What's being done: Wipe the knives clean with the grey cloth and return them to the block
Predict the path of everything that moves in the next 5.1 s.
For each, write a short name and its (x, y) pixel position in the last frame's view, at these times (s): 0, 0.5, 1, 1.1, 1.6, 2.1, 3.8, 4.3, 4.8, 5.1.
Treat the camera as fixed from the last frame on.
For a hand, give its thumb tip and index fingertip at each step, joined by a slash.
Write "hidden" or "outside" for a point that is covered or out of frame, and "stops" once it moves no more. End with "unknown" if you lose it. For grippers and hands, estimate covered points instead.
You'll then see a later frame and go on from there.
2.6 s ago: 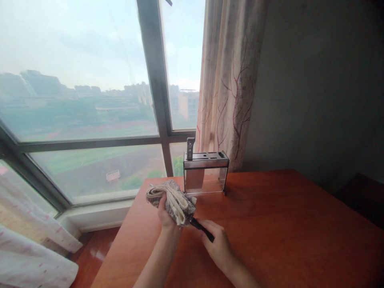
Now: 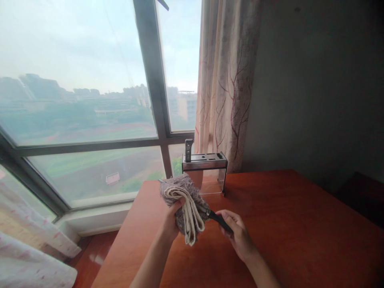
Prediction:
grey folded cloth: (184, 207) (193, 215) (202, 216) (200, 215) (200, 222) (200, 220) (195, 214) (196, 215) stops
black-handled honing steel: (203, 209) (198, 207) (200, 202) (199, 201) (203, 198) (209, 191) (198, 205) stops
left hand: (187, 201)/(188, 199) (188, 210)/(191, 204) (205, 213)/(203, 202) (203, 212)/(200, 201) (191, 214)/(197, 201) (191, 207)/(196, 202) (197, 201)/(195, 198) unknown
right hand: (222, 213)/(215, 217) (223, 213)/(217, 217) (217, 219)/(212, 212) (216, 220)/(211, 212) (226, 211)/(221, 210) (235, 207)/(226, 207) (211, 223)/(207, 213) (214, 215)/(205, 219) (211, 222)/(207, 212) (213, 220)/(208, 212)

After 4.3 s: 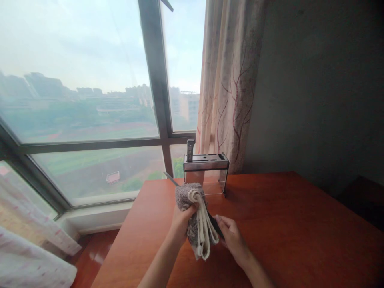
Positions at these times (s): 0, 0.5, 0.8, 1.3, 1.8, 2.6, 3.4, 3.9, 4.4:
grey folded cloth: (197, 216) (198, 217) (199, 217) (199, 217) (189, 212) (194, 213) (179, 205) (188, 208) (191, 211)
right hand: (216, 216)/(206, 220) (212, 224)/(208, 213) (215, 221)/(209, 213) (215, 218)/(209, 214) (215, 223)/(211, 216) (219, 221)/(217, 216) (225, 213)/(222, 225) (224, 214)/(224, 226) (218, 223)/(215, 220)

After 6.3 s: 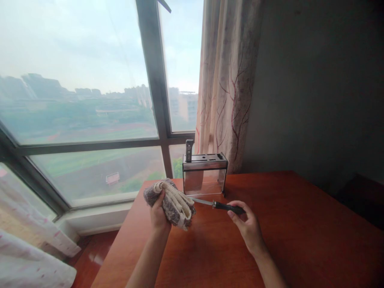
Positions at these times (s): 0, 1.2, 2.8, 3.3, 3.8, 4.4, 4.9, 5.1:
grey folded cloth: (170, 202) (190, 209) (178, 204) hidden hidden (196, 215) (193, 214) (187, 211)
black-handled honing steel: (205, 202) (203, 202) (204, 204) (205, 206) (203, 206) (199, 208) (197, 206) (196, 206)
left hand: (165, 191)/(166, 189) (189, 198)/(190, 195) (176, 194)/(177, 191) unknown
right hand: (230, 212)/(231, 207) (227, 211)/(222, 208) (231, 210)/(226, 215) (225, 216)/(220, 212) (220, 218)/(215, 212) (220, 214)/(211, 219) (217, 222)/(210, 212) (216, 224)/(210, 213)

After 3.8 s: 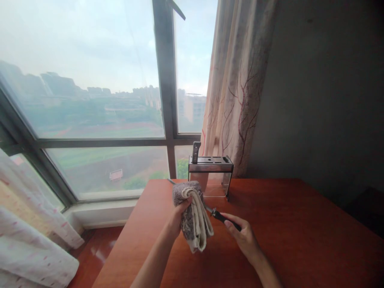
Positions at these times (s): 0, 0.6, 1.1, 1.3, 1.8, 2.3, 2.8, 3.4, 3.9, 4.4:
grey folded cloth: hidden (201, 216) (198, 215) (192, 212) (177, 202) (199, 215) (184, 207) (176, 201) (184, 233) (215, 257)
black-handled honing steel: (208, 208) (204, 209) (202, 207) (201, 207) (201, 208) (202, 207) (198, 207) (209, 205) (229, 221) (239, 239)
right hand: (225, 221)/(220, 215) (225, 217)/(216, 221) (221, 225)/(215, 215) (220, 227)/(215, 216) (229, 219)/(220, 217) (222, 221)/(217, 215) (218, 226)/(217, 214) (245, 212)/(238, 211) (270, 209)/(260, 209) (258, 210)/(249, 211)

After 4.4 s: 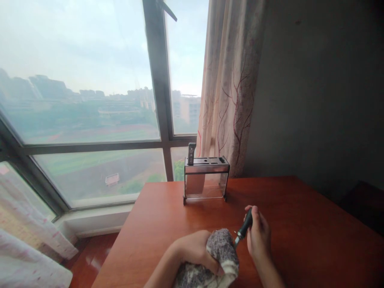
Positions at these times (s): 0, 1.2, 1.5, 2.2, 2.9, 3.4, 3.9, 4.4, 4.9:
grey folded cloth: (213, 261) (191, 217) (177, 203) (191, 211) (197, 212) (179, 203) (197, 203) (237, 197) (233, 206)
black-handled honing steel: (237, 240) (227, 209) (207, 206) (201, 211) (200, 208) (183, 201) (194, 201) (232, 199) (227, 196)
left hand: (219, 279)/(223, 259) (193, 203)/(190, 199) (171, 195)/(172, 191) (187, 200)/(187, 197) (196, 203)/(199, 201) (176, 196)/(178, 192) (194, 202)/(193, 194) (210, 221)/(210, 210) (214, 217)/(210, 228)
right hand: (255, 209)/(247, 211) (268, 208)/(260, 209) (240, 210)/(234, 210) (224, 222)/(219, 215) (220, 224)/(215, 217) (209, 230)/(207, 222) (203, 212)/(200, 197) (248, 197)/(239, 192) (246, 198)/(231, 196)

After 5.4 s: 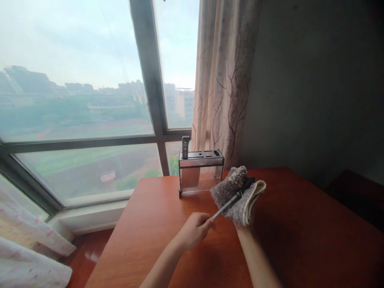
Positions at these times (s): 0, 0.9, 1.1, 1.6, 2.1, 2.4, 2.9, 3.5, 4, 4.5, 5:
grey folded cloth: (233, 195) (241, 191) (245, 194) (242, 191) (237, 191) (236, 192) (233, 195) (234, 190) (236, 192) (228, 193) (233, 191)
black-handled honing steel: (230, 202) (230, 198) (231, 197) (232, 200) (228, 197) (226, 193) (227, 194) (221, 194) (222, 193) (225, 191) (222, 198)
left hand: (216, 219)/(215, 232) (214, 216)/(210, 226) (212, 213)/(211, 226) (215, 216)/(212, 230) (213, 214)/(211, 223) (207, 207)/(206, 213) (209, 206)/(206, 218) (208, 207)/(210, 217) (208, 209)/(211, 221) (210, 209)/(211, 217) (212, 214)/(212, 220)

